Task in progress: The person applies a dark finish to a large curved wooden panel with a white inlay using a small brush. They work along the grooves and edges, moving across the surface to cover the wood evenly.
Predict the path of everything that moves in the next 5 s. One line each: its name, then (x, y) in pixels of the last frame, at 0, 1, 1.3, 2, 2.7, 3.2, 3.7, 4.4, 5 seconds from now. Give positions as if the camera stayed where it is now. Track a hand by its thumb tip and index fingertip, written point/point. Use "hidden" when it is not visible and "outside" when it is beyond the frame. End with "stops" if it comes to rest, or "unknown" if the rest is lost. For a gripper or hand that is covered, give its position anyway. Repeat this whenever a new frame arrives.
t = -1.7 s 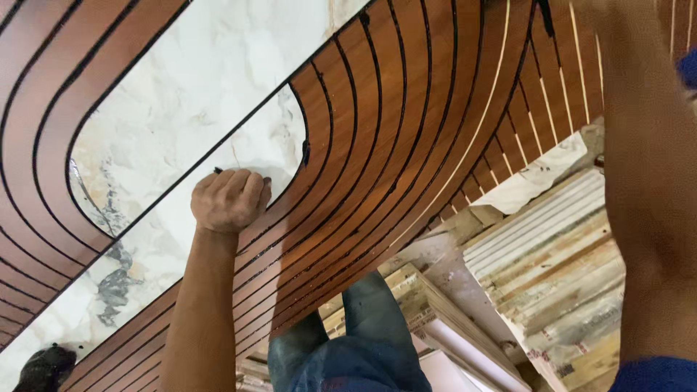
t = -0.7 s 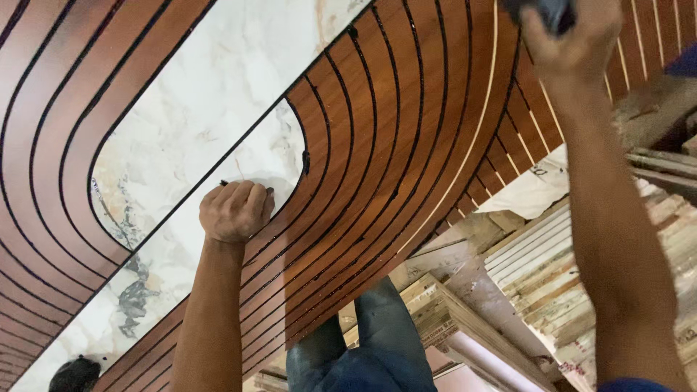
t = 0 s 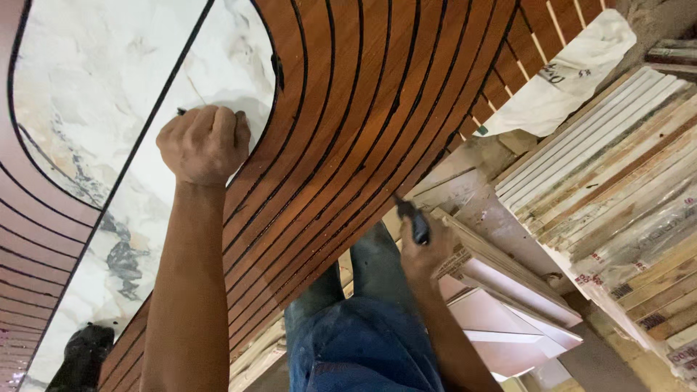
small dark squeeze bottle with nozzle: (415, 223) outside outside (489, 59) (480, 72) (457, 71) (449, 85) (432, 99) (502, 33)
left hand: (228, 110)/(221, 142) (216, 100)/(215, 127) (210, 91)/(207, 109) (417, 285)/(418, 292) (422, 290)/(419, 280) (420, 288)/(417, 278) (426, 282)/(424, 271) (418, 284)/(416, 274) (396, 268)/(395, 259)
right hand: (406, 220)/(423, 214) outside outside (482, 65)/(480, 39) (481, 80)/(480, 53) (458, 79)/(455, 54) (451, 93)/(445, 70) (436, 107)/(429, 85) (497, 41)/(502, 11)

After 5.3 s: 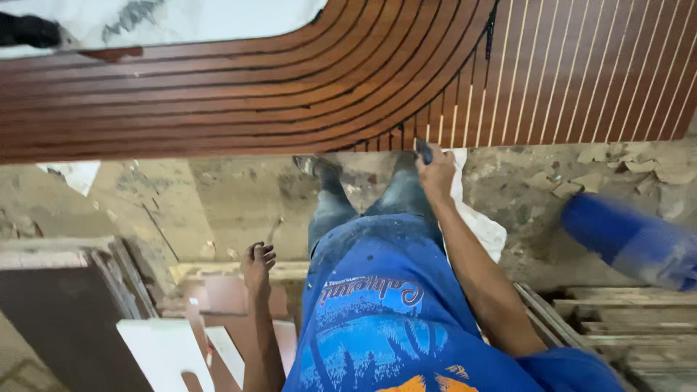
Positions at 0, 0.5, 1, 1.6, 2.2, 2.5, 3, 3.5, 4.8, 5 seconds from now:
small dark squeeze bottle with nozzle: (424, 151) (421, 156) (432, 137) (434, 155) (441, 160) (454, 134) (455, 144) (458, 114) (467, 161) (483, 125)
left hand: (258, 241)/(262, 237) (320, 266)/(322, 262) (325, 264)/(327, 259) (327, 263)/(329, 258) (328, 261)/(332, 258) (328, 258)/(333, 255) (331, 257)/(334, 253) (329, 254)/(333, 252) (334, 251)/(337, 250) (333, 249)/(336, 246)
right hand: (419, 154)/(427, 141) (417, 161)/(423, 146) (428, 145)/(435, 131) (432, 158)/(440, 145) (438, 166)/(443, 154) (451, 141)/(458, 129) (452, 150)/(459, 137) (456, 121)/(464, 106) (465, 166)/(472, 153) (479, 129)/(486, 117)

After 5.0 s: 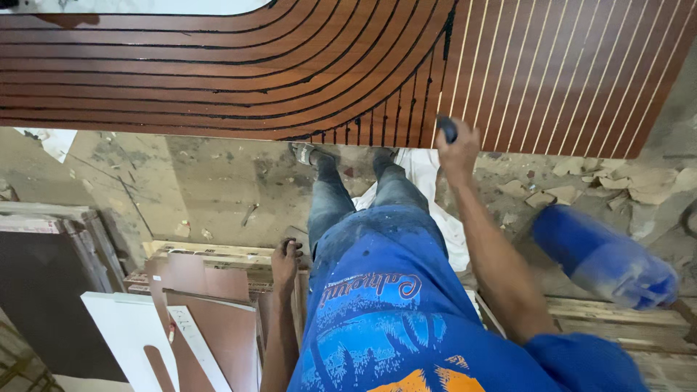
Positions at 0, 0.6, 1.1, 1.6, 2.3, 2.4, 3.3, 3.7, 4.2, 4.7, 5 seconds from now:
small dark squeeze bottle with nozzle: (446, 128) (447, 152) (468, 157) (441, 161) (477, 19) outside (448, 162) (473, 102) outside (463, 126) (456, 171)
left hand: (292, 238)/(297, 236) (302, 239)/(302, 222) (363, 341)/(394, 276) (316, 270)/(311, 267) (315, 287)/(319, 281) (318, 300)/(319, 294) (324, 278)/(325, 273) (321, 284)/(323, 279) (323, 300)/(325, 295) (327, 271)/(329, 266) (318, 265)/(320, 261)
right hand: (442, 132)/(450, 122) (443, 154)/(451, 140) (463, 155)/(479, 148) (437, 164)/(444, 150) (470, 18)/(482, 4) outside (443, 165)/(449, 155) (468, 104)/(475, 100) outside (461, 129)/(469, 117) (452, 172)/(461, 161)

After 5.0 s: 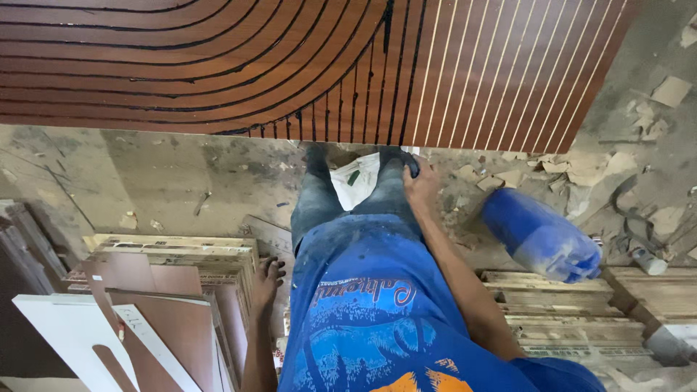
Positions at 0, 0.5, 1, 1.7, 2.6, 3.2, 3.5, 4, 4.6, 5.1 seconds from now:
small dark squeeze bottle with nozzle: (411, 164) outside (440, 64) (435, 126) (445, 102) (444, 146) outside (474, 33) (439, 168) outside
left hand: (274, 261)/(278, 256) (273, 286)/(276, 280) (283, 275)/(286, 269) (278, 268)/(280, 262) (280, 267)/(284, 260) (277, 264)/(279, 259) (276, 276)/(278, 272) (285, 273)/(287, 268) (276, 256)/(283, 254) (300, 277)/(303, 270)
right hand: (407, 166)/(416, 154) outside (437, 64)/(445, 55) (430, 127)/(441, 117) (443, 104)/(453, 91) (439, 145)/(449, 138) outside (471, 35)/(482, 30) (436, 171)/(444, 167) outside

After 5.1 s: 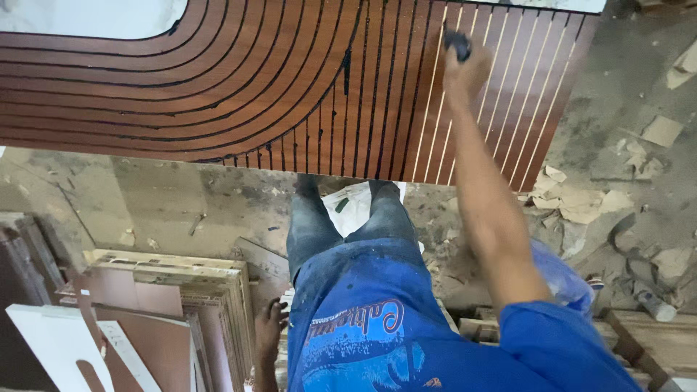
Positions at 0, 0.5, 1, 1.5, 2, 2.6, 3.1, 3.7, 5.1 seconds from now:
small dark squeeze bottle with nozzle: (457, 44) (457, 99) (432, 216) (474, 74) (463, 89) (437, 210) (491, 41) (453, 186) (469, 153)
left hand: (276, 302)/(281, 295) (252, 280)/(259, 280) (201, 251)/(208, 246) (215, 266)/(220, 259) (221, 263)/(227, 258) (233, 251)/(238, 247) (218, 258)/(222, 253) (229, 247)/(234, 243) (235, 203)/(239, 200)
right hand: (452, 36)/(468, 26) (455, 103)/(462, 94) (428, 219)/(436, 215) (470, 75)/(481, 74) (460, 90)/(474, 86) (435, 212)/(445, 202) (487, 37)/(505, 22) (450, 190)/(459, 182) (467, 143)/(472, 138)

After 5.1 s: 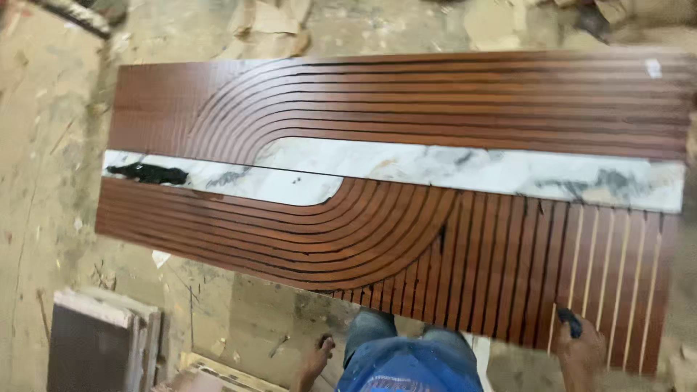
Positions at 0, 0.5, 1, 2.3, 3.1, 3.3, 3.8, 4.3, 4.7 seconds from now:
small dark squeeze bottle with nozzle: (570, 321) (582, 375) (603, 235) (627, 249) outside outside (640, 244) (623, 352) outside
left hand: (333, 332)/(336, 330) (319, 346)/(322, 343) (310, 360)/(311, 356) (305, 363)/(305, 359) (318, 361)/(319, 357) (318, 359)/(318, 354) (301, 372)/(302, 368) (314, 363)/(314, 359) (318, 362)/(318, 358)
right hand: (565, 310)/(570, 305) (574, 367)/(590, 363) (599, 226)/(617, 217) (622, 245)/(640, 234) outside outside (637, 236)/(655, 229) (621, 356)/(630, 345) outside

